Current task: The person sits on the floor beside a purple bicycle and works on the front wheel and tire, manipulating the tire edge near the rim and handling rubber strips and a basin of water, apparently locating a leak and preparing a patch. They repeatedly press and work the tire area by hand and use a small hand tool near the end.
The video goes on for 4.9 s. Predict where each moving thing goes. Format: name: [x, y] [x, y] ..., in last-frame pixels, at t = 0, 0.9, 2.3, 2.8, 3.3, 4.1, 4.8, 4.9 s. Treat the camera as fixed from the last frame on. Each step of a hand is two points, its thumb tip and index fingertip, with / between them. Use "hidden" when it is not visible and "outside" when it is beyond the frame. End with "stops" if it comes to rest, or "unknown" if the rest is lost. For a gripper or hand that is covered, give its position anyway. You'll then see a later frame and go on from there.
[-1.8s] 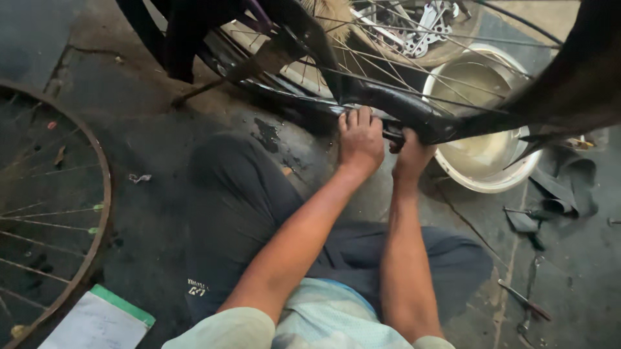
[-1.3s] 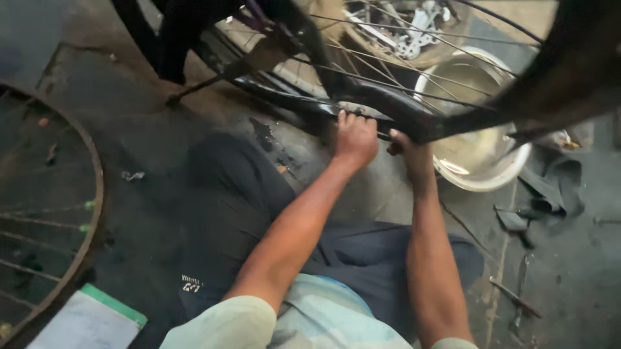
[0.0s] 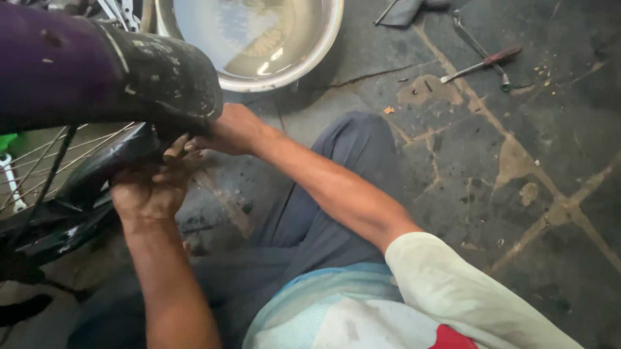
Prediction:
bicycle rear wheel with black tire: [58, 165] outside outside outside outside outside stops
black rubber inner tube: [112, 160] [116, 136] [115, 149] [125, 150] [112, 146] [105, 143] stops
left hand: [126, 136]/[151, 120] [126, 152]/[151, 131] [194, 142]/[190, 129] [147, 143]/[164, 139] [164, 146]/[165, 143] [211, 144]/[206, 139] [152, 119]/[164, 127] [153, 119]/[167, 121]
right hand: [191, 148]/[183, 126] [188, 113]/[194, 99] [204, 163]/[195, 132] [194, 155]/[183, 141] [183, 148]/[173, 124] [206, 138]/[198, 140] [205, 133]/[200, 131] [209, 134]/[205, 133]

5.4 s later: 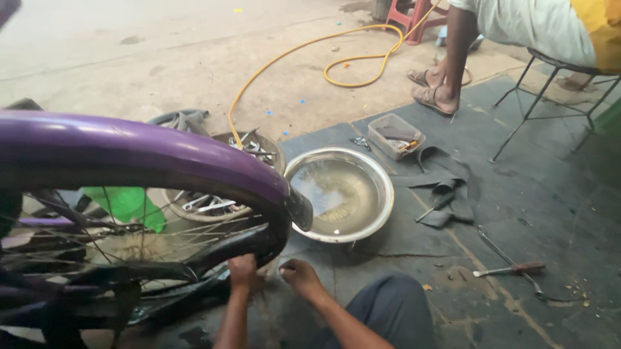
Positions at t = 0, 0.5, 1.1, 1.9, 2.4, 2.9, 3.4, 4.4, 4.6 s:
left hand: [255, 244]/[256, 242] [257, 248]/[261, 240] [258, 247]/[261, 237] [248, 253]/[251, 238] [248, 250]/[252, 237] [257, 246]/[248, 231] [255, 252]/[259, 237] [256, 250]/[260, 238] [254, 245]/[255, 233]

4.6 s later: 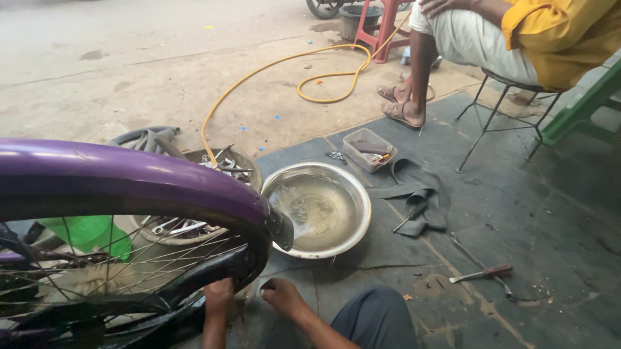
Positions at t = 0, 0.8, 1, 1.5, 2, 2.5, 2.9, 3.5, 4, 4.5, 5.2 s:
bicycle rear wheel with black tire: [97, 276] [97, 276] [97, 276] [97, 276] [97, 276] [97, 276] [97, 276] [106, 257] [128, 266] [131, 265] [139, 270]
black rubber inner tube: [196, 273] [196, 278] [194, 281] [198, 278] [195, 280] [199, 277] [199, 278] [210, 274] [219, 269] [217, 270] [212, 269]
left hand: [231, 268]/[232, 255] [235, 265]/[233, 250] [232, 277]/[233, 259] [230, 269]/[233, 256] [232, 270]/[233, 254] [237, 278]/[241, 265] [242, 274]/[241, 265] [243, 279]/[242, 261] [249, 266]/[250, 258] [245, 264]/[244, 256] [231, 291]/[228, 282]
right hand: [260, 290]/[261, 287] [258, 295]/[260, 291] [259, 294]/[259, 291] [260, 294]/[262, 292] [261, 293]/[263, 293] [260, 292]/[261, 293] [260, 292]/[262, 292] [257, 290]/[261, 291] [261, 293]/[260, 293] [254, 290]/[256, 284] [242, 273]/[243, 268]

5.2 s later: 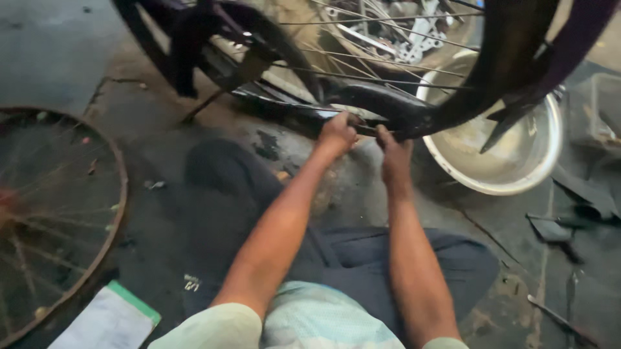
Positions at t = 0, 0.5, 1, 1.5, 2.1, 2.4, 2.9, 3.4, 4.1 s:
bicycle rear wheel with black tire: [301, 39] [301, 43] [301, 38] [323, 14] [301, 6] [297, 7] [293, 5] [306, 11] [296, 7]
black rubber inner tube: [354, 94] [367, 105] [360, 99] [374, 85] [350, 67] [345, 72] [348, 78] [346, 79] [290, 47]
left hand: [350, 127]/[352, 117] [347, 136]/[351, 125] [353, 138]/[355, 120] [361, 131]/[357, 128] [354, 143]/[349, 115] [349, 145]/[349, 127] [369, 148]/[376, 126] [337, 138]/[325, 108] [364, 153]/[370, 129]
right hand: [379, 123]/[382, 119] [422, 140]/[428, 129] [394, 134]/[415, 122] [389, 123]/[396, 117] [398, 124]/[406, 115] [391, 127]/[404, 120] [392, 124]/[411, 114] [373, 129]/[377, 120] [411, 131]/[425, 120]

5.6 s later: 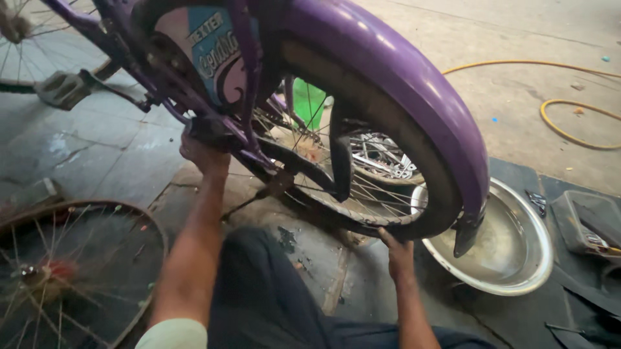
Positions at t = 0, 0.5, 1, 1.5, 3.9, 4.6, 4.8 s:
bicycle rear wheel with black tire: [320, 141] [312, 144] [316, 155] [310, 184] [308, 130] [315, 144] [326, 145]
black rubber inner tube: [310, 173] [302, 161] [311, 177] hidden [289, 149] [289, 165] [289, 165]
left hand: [220, 117]/[194, 111] [368, 264]/[359, 222] [367, 244]/[366, 230] [341, 235]/[334, 213] [233, 147]/[230, 133] [354, 227]/[346, 203] [352, 232]/[348, 209]
right hand: [380, 229]/[385, 220] [407, 235]/[417, 225] [402, 238]/[408, 227] [371, 241]/[372, 238] [394, 204]/[409, 192] [389, 216]/[409, 205] [388, 227]/[407, 213]

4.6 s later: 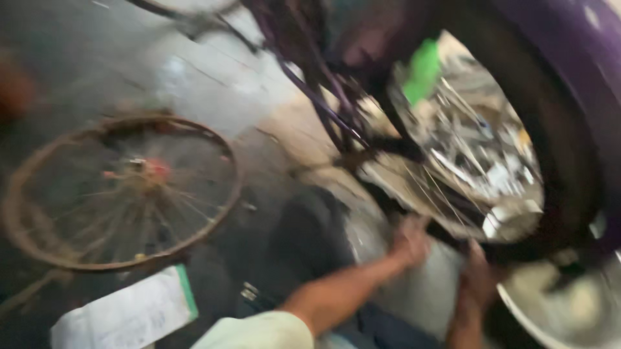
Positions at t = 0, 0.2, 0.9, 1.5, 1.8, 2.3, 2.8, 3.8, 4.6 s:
bicycle rear wheel with black tire: [417, 136] [432, 140] [427, 170] [422, 162] [421, 159] [416, 136] [412, 143] [408, 128] [405, 133]
left hand: [430, 237]/[430, 208] [425, 240]/[430, 215] [422, 246]/[424, 237] [426, 260]/[437, 244] [427, 269]/[440, 242] [409, 235]/[406, 202] [428, 262]/[431, 238] [414, 243]/[417, 216] [440, 264]/[450, 237]
right hand: [476, 239]/[505, 237] [473, 251]/[504, 245] [472, 257]/[512, 251] [471, 255]/[506, 249] [473, 251]/[511, 248] [454, 241]/[466, 231] [491, 233]/[513, 228] [486, 244]/[499, 230] [496, 240]/[539, 232]

